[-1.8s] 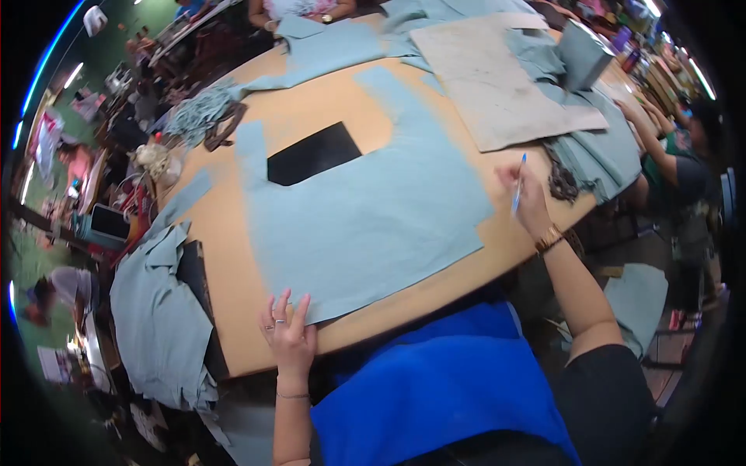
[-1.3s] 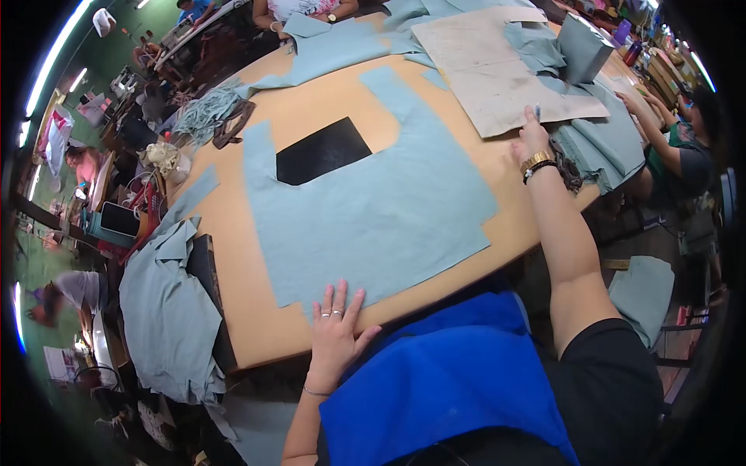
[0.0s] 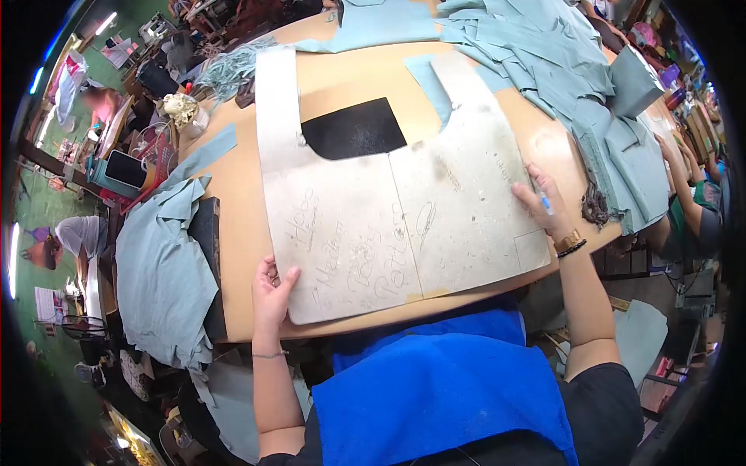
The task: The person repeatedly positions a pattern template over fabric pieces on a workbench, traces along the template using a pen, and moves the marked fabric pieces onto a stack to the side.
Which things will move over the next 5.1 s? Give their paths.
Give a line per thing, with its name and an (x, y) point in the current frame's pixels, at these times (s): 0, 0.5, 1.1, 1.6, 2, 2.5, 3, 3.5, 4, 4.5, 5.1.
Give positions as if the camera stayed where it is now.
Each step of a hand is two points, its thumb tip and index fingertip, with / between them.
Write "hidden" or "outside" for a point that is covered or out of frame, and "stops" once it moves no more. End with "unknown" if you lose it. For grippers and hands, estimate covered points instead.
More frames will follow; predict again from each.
blue ballpoint pen: (541, 195) (521, 193) (516, 183) (528, 188) (532, 190) (532, 190) (481, 158) (412, 146) (411, 147) (473, 112) (477, 114)
left hand: (295, 266)/(283, 249) (297, 262)/(277, 246) (297, 260)/(278, 244) (289, 258)/(274, 242) (287, 258)/(275, 245) (288, 249)/(275, 232) (372, 180)/(364, 156) (371, 182)/(363, 160) (365, 189)/(355, 168) (361, 193)/(344, 171) (359, 192)/(342, 171)
right hand: (515, 185)/(514, 158) (496, 198)/(511, 166) (499, 193)/(509, 169) (509, 190)/(514, 177) (510, 189)/(514, 176) (510, 184)/(514, 175) (457, 150)/(452, 146) (390, 153)/(394, 154) (388, 154)/(392, 156) (444, 113)/(444, 113) (451, 118)/(454, 122)

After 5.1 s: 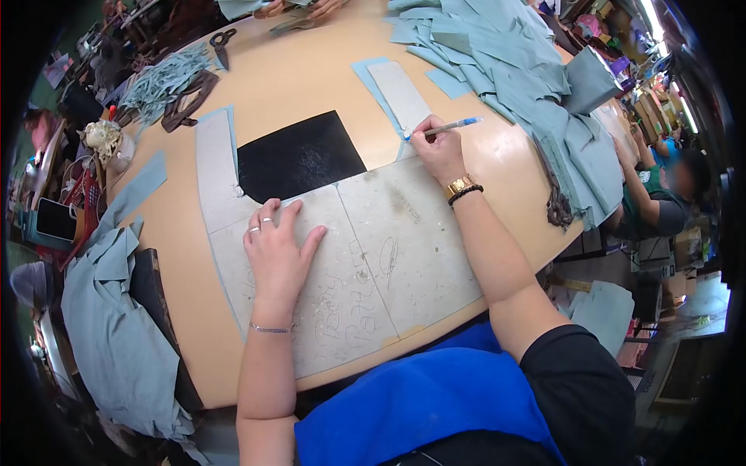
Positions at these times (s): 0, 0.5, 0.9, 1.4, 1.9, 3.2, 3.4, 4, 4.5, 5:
blue ballpoint pen: (443, 128) (439, 129) (480, 188) (502, 190) (479, 193) (478, 191) (476, 191) (286, 160) (271, 170) (271, 172)
left hand: (318, 231)/(294, 207) (316, 231)/(295, 206) (252, 244)/(220, 210) (252, 245)/(199, 217) (250, 244)/(199, 217) (250, 245)/(197, 217) (249, 244)/(219, 206) (245, 244)/(238, 209) (247, 243)/(237, 208) unknown
right hand: (414, 133)/(416, 137) (413, 134)/(416, 137) (459, 174)/(466, 164) (467, 176)/(476, 161) (451, 189)/(465, 171) (451, 189)/(464, 168) (451, 189)/(465, 172) (258, 181)/(258, 178) (249, 192)/(251, 189) (249, 192)/(251, 189)

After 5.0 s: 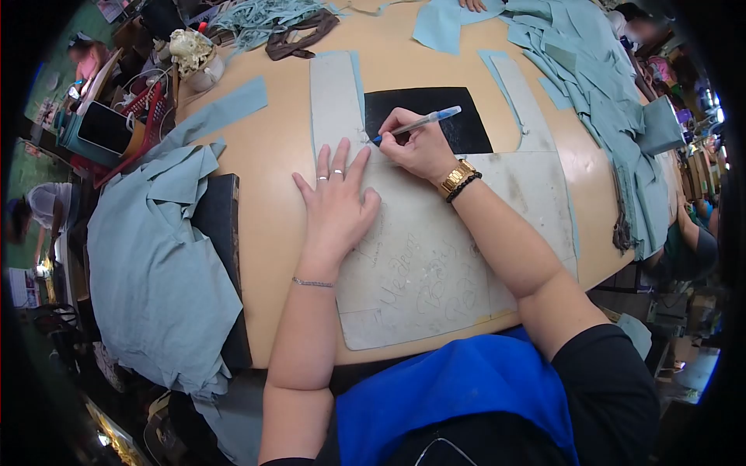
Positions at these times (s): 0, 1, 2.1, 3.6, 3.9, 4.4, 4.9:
blue ballpoint pen: (414, 125) (414, 126) (421, 117) (661, 250) (639, 232) (551, 222) (551, 223)
cardboard pattern template: (469, 235) (469, 235) (475, 235) (536, 181) (585, 157) (591, 149) (591, 149)
light blue U-shaped fabric piece: hidden hidden (343, 121) (343, 121) (467, 228) outside outside
right hand: (384, 138)/(386, 136) (386, 138)/(387, 135) (388, 133)/(389, 134) (655, 210)/(652, 197) (641, 203)/(657, 199) (535, 214)/(538, 188) (534, 213)/(538, 188)

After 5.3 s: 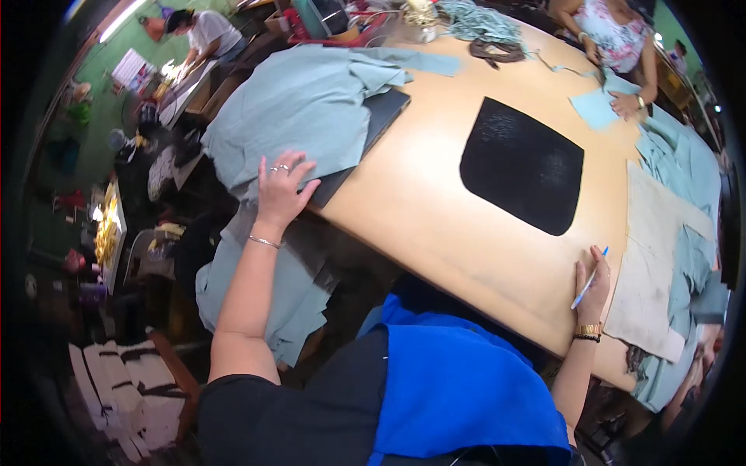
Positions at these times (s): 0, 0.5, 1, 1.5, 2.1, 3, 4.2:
blue ballpoint pen: (589, 280) (591, 278) (599, 284) (583, 299) (654, 175) (595, 293) (591, 306)
light blue U-shaped fabric piece: (291, 116) (363, 129) (482, 206) (500, 211) (535, 191) (546, 204) (549, 237)
left hand: (312, 181)/(305, 166) (477, 111)/(480, 109) (483, 282)/(488, 263) (454, 258)/(472, 252) (497, 77)/(489, 74) (457, 214)/(471, 212) (508, 153)/(502, 147)
right hand: (582, 265)/(594, 249) (584, 266)/(598, 250) (588, 268)/(601, 255) (579, 290)/(582, 272) (649, 168)/(648, 159) (599, 286)/(597, 277) (581, 297)/(595, 288)

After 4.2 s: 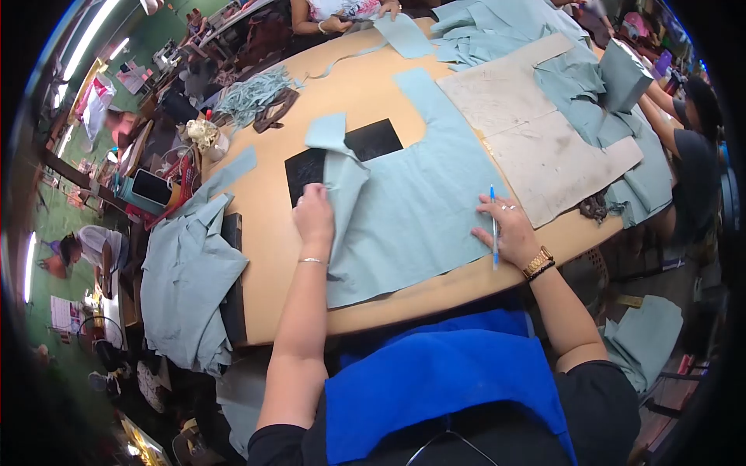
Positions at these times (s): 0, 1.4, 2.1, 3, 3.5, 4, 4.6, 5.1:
blue ballpoint pen: (494, 227) (587, 199) (599, 185) (474, 147) (459, 133) (456, 128) (536, 71) (512, 183)
cardboard pattern template: (525, 130) (524, 134) (519, 123) (472, 103) (460, 101) (456, 94) (332, 192) (401, 238)
light blue U-shaped fabric piece: (408, 216) (388, 237) (388, 237) (394, 242) (385, 241) (387, 241) hidden hidden
left hand: (321, 191)/(316, 190) (397, 331)/(383, 284) (383, 323)/(361, 281) (368, 263)/(336, 226) (341, 238)/(304, 209) (341, 244)/(307, 216) (250, 216)/(289, 184) (302, 269)/(296, 257)
right hand: (478, 231)/(483, 212) (577, 186)/(600, 181) (597, 167)/(606, 167) (463, 130)/(458, 133) (449, 116)/(445, 134) (444, 110)/(441, 118) (464, 61)/(429, 54) (490, 183)/(494, 164)

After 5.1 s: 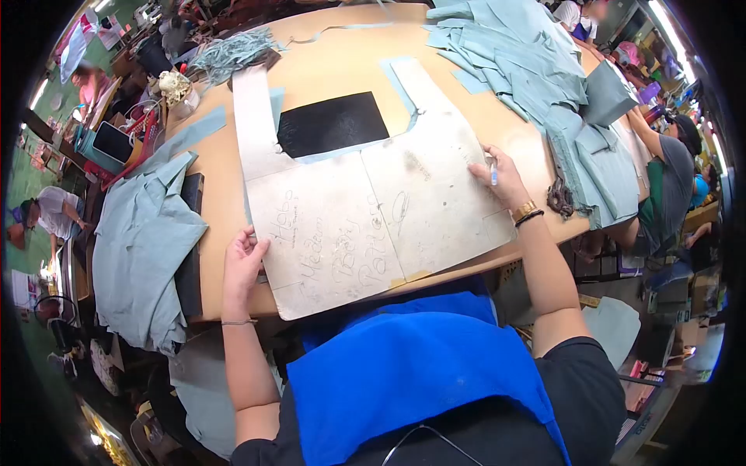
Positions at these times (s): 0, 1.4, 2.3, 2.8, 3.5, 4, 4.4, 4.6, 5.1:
blue ballpoint pen: (492, 170) (487, 168) (466, 142) (391, 130) (380, 136) (382, 126) (444, 102) stops
left hand: (267, 237)/(260, 224) (264, 229)/(248, 217) (338, 168)/(331, 145) (345, 168)/(340, 150) (341, 169)/(339, 155) (322, 189)/(293, 165) stops
right hand: (470, 167)/(475, 150) (468, 168)/(471, 154) (451, 125)/(439, 125) (369, 135)/(370, 135) (359, 143)/(363, 144) (360, 131)/(361, 130) (420, 105)/(420, 104) (425, 110)/(426, 110) (423, 109)/(425, 113)

